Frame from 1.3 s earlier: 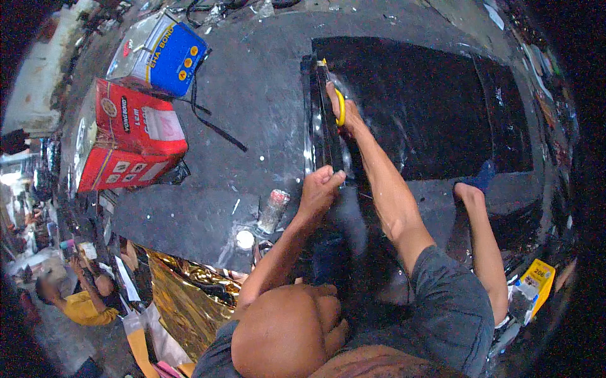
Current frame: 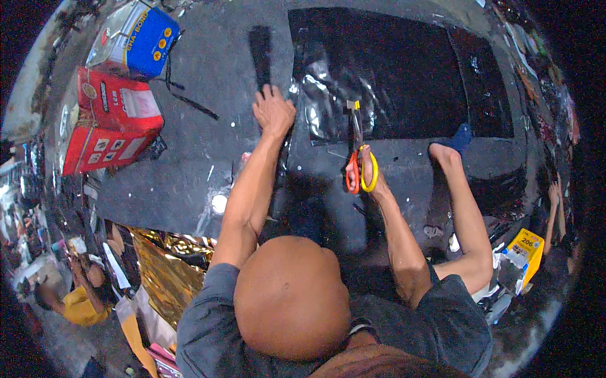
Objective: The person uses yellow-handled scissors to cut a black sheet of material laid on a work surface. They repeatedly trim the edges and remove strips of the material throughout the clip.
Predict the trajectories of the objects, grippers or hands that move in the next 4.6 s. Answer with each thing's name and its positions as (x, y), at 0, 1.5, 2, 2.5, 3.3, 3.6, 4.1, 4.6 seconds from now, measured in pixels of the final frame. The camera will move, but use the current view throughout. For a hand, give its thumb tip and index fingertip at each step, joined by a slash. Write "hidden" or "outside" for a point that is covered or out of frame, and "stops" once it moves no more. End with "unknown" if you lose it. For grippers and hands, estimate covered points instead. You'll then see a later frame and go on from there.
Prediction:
yellow and orange handled scissors: (359, 151) (334, 182) (333, 183) (331, 171) (331, 170) (330, 154) (312, 80) (301, 33)
large glossy black sheet: (383, 76) (385, 86) (385, 85) (383, 86) (382, 84) (379, 84) (376, 70) (377, 61)
bunch of black strips: (262, 71) (260, 99) stops
left hand: (287, 101)/(279, 89) (317, 124)/(314, 129) (323, 141)/(319, 146) (321, 141)/(317, 147) (322, 133)/(317, 144) (323, 134)/(319, 144) (323, 136)/(315, 148) (315, 139)/(309, 154)
right hand: (368, 145)/(352, 169) (339, 178)/(330, 201) (332, 187)/(326, 192) (332, 167)/(327, 190) (331, 185)/(323, 180) (329, 151)/(328, 176) (311, 70)/(317, 96) (296, 21)/(304, 47)

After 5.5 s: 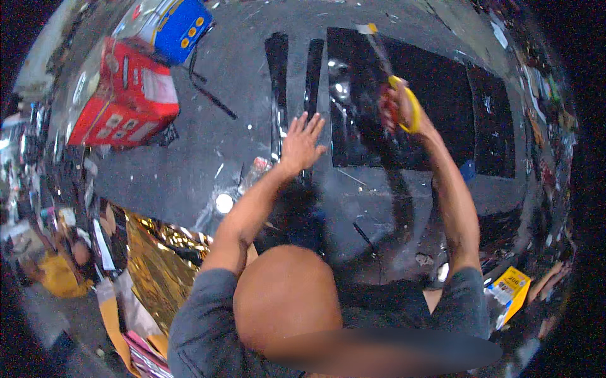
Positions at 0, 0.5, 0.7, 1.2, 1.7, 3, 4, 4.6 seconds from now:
yellow and orange handled scissors: (393, 83) (505, 260) (504, 254) (515, 249) (514, 248) (512, 255) (500, 241) (488, 239)
worn cylindrical can: (255, 172) (255, 172) (256, 174) (177, 187) (199, 195) (265, 173) stops
long black strip: (313, 90) (288, 116) stops
left hand: (324, 147)/(319, 119) (272, 158)/(247, 137) (271, 174)/(259, 149) (168, 179)/(167, 179) (217, 186)/(194, 175) (237, 199)/(219, 184) (144, 99)/(130, 119) (180, 194)/(178, 202)
right hand: (397, 77)/(387, 100) (531, 271)/(496, 239) (525, 278)/(496, 232) (531, 275)/(507, 225) (530, 272)/(507, 227) (522, 278)/(506, 265) (500, 289)/(481, 255) (493, 290)/(475, 258)

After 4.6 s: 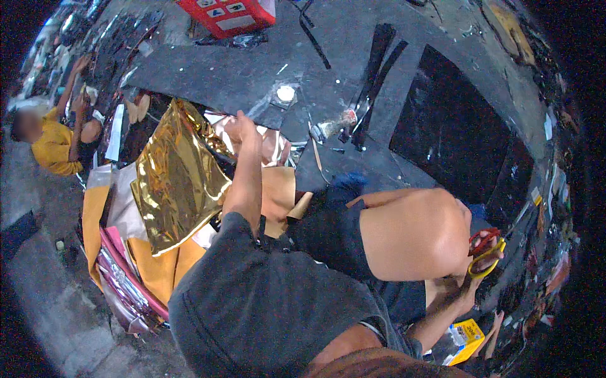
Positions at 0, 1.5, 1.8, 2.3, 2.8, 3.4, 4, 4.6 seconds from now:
yellow and orange handled scissors: (492, 248) (495, 259) (494, 263) (494, 249) (488, 258) (437, 192) (410, 186) (372, 178)
large glossy black sheet: (450, 123) (450, 123) (450, 123) (450, 123) (450, 123) (450, 123) (450, 135) (447, 138)
worn cylindrical can: (336, 124) (272, 80) (281, 82) (266, 83) (289, 92) stops
bunch of black strips: (371, 83) (371, 83) (371, 83) (371, 83) (381, 89) (366, 71) (356, 79) (356, 79)
left hand: (238, 109)/(231, 116) (295, 88)/(283, 85) (295, 97)/(279, 90) (285, 95)/(273, 89) (369, 126)/(377, 114) (381, 107)/(383, 94) (391, 122)/(386, 125) (389, 125)/(385, 128)
right hand: (486, 290)/(478, 261) (485, 285)/(483, 260) (483, 284)/(483, 261) (491, 264)/(482, 244) (481, 269)/(472, 260) (440, 199)/(421, 196) (415, 189)/(394, 195) (384, 178)/(355, 189)

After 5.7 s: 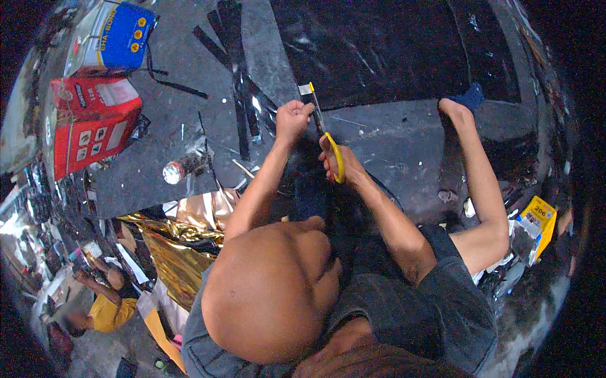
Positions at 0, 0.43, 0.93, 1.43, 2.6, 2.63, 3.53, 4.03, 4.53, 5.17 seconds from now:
yellow and orange handled scissors: (326, 139) (326, 137) (327, 139) (322, 127) (283, 0) outside (310, 9) (353, 163) (341, 153) (340, 149)
large glossy black sheet: (374, 49) (376, 45) (374, 44) (374, 45) (381, 28) (382, 28) (386, 33) (384, 51) stops
long black strip: hidden hidden hidden hidden (286, 43) (286, 42) (273, 57) stops
left hand: (313, 106)/(308, 114) (314, 100)/(310, 112) (312, 98)/(308, 111) (310, 101)/(308, 113) (310, 110)/(309, 120) (309, 111)/(309, 121) (280, 129)/(267, 112) (314, 95)/(311, 96) (312, 93)/(313, 97) (323, 109)/(319, 115)
right hand: (325, 139)/(324, 162) (323, 152)/(317, 148) (325, 140)/(327, 163) (320, 126)/(324, 152) outside/(287, 11) outside/(286, 8) outside/(306, 27) (356, 157)/(344, 179) (349, 149)/(335, 173) (342, 147)/(338, 169)

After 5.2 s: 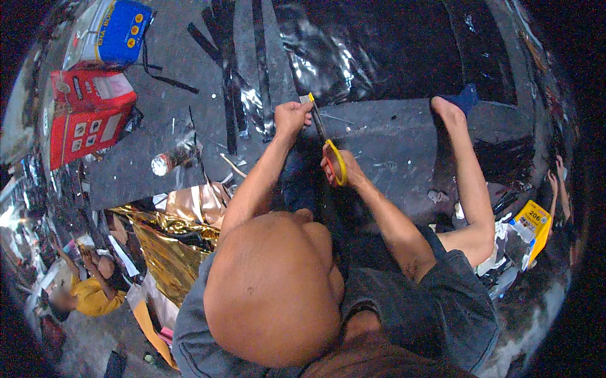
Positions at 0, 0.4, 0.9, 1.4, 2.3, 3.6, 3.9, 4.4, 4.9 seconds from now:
yellow and orange handled scissors: (327, 145) (323, 135) (323, 134) (309, 91) outside (322, 160) (315, 155) (315, 142) (312, 133)
large glossy black sheet: (371, 47) (373, 47) (372, 46) (367, 40) (380, 29) (361, 49) (358, 46) (363, 48) (362, 51)
long black strip: hidden hidden hidden hidden (260, 40) (256, 61) stops
left hand: (312, 105)/(307, 111) (309, 105)/(305, 112) (311, 95)/(306, 105) (310, 93)/(308, 105) (280, 126)/(266, 123) (291, 83)/(290, 87) (293, 83)/(292, 88) (302, 94)/(295, 103) (302, 101)/(297, 109)
right hand: (329, 142)/(325, 165) (324, 132)/(321, 156) (315, 138)/(322, 156) (307, 82)/(311, 114) outside/(283, 2) (331, 157)/(318, 180) (323, 150)/(311, 174) (312, 144)/(307, 152) (308, 134)/(311, 156)

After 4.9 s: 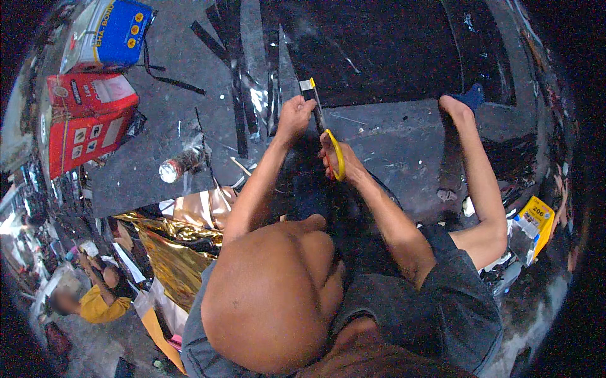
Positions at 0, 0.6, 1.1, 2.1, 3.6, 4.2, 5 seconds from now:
yellow and orange handled scissors: (326, 134) (322, 130) (306, 62) (338, 44) (340, 142) (335, 133) (334, 123)
large glossy black sheet: (374, 51) (370, 46) (368, 29) (379, 32) (380, 51) stops
left hand: (315, 102)/(309, 110) (312, 103)/(308, 114) (315, 99)/(308, 111) (310, 116)/(299, 100) (326, 105)/(322, 114) (323, 104)/(321, 114) (323, 98)/(322, 107)
right hand: (323, 136)/(324, 158) (322, 129)/(325, 155) (303, 54)/(311, 79) (340, 34)/(336, 63) (341, 141)/(337, 162) (334, 132)/(338, 157) (337, 118)/(335, 148)

